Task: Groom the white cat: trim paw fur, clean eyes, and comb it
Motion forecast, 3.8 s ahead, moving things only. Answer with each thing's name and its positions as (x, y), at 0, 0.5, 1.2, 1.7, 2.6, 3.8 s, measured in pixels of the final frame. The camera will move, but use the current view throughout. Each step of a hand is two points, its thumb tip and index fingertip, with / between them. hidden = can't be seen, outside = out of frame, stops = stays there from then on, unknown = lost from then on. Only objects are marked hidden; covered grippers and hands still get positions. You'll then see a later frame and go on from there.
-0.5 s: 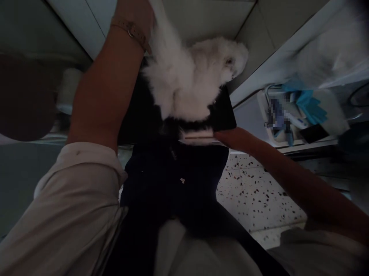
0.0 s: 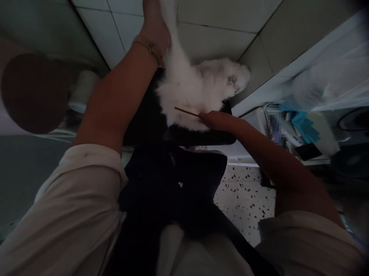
metal grooming comb: (190, 113) (190, 135) (186, 114) (188, 85) (182, 133) (194, 76)
right hand: (200, 120)/(202, 120) (207, 137)/(204, 136) (201, 122)/(199, 120) (205, 93)/(204, 89) (197, 134)/(195, 135) (206, 79)/(208, 82)

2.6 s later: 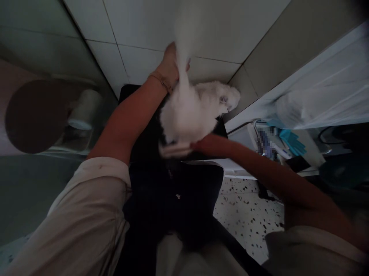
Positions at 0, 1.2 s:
metal grooming comb: (180, 149) (191, 99)
left hand: (176, 43)/(176, 50) (155, 87)/(159, 86)
right hand: (195, 151)/(193, 151) (201, 102)/(203, 103)

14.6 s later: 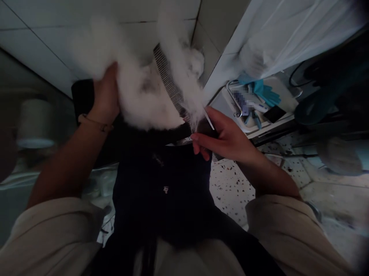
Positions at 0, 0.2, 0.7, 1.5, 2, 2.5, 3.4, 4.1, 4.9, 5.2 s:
metal grooming comb: (182, 94) (187, 84) (166, 93) (183, 83) (189, 87) (183, 102) (171, 118) (175, 117) (206, 106) (196, 103)
fluffy white cat: (157, 96) (157, 86) stops
clump of loose white fur: (182, 69) (182, 70) (167, 77) (169, 72) (175, 67) (170, 86) (159, 97) (152, 99) (92, 137) (92, 137)
left hand: (121, 76)/(108, 65) (136, 92)/(80, 34) (189, 113)/(178, 115) (176, 103)/(166, 109) (169, 100)/(161, 107) (160, 87)/(162, 91) (167, 96)/(164, 101) (140, 86)/(149, 106) (77, 128)/(78, 127) (122, 124)/(119, 119)
right hand: (190, 137)/(186, 120) (192, 128)/(188, 120) (196, 122)/(190, 106) (190, 118)/(188, 136) (193, 118)/(183, 122) (181, 128)/(170, 129) (170, 133)/(164, 140) (177, 130)/(175, 134) (199, 122)/(197, 124) (193, 123)/(189, 128)

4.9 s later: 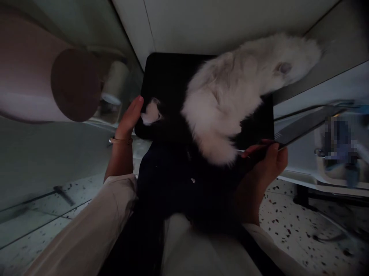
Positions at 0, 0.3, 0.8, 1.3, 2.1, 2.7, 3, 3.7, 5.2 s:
metal grooming comb: (300, 129) (284, 120) (227, 93) (211, 82) (204, 161) (221, 121) (202, 165) (228, 124) (240, 123)
fluffy white cat: (236, 88) (236, 88) (236, 88) (236, 88) (236, 88) (236, 88) (236, 88) (236, 88) (267, 82)
left hand: (142, 97)/(142, 96) (177, 108)/(177, 101) (209, 113)/(211, 113) (204, 112)/(205, 112) (224, 128)/(227, 129) (228, 100)/(231, 106) (232, 90)/(235, 92) (234, 117)/(242, 115) (258, 25)/(242, 60)
right hand: (272, 144)/(265, 143) (263, 141)/(251, 143) (232, 106)/(231, 108) (223, 86)/(227, 85) (218, 159)/(223, 161) (227, 127)/(231, 127) (212, 167)/(214, 166) (231, 129)/(234, 128) (231, 128)/(227, 127)

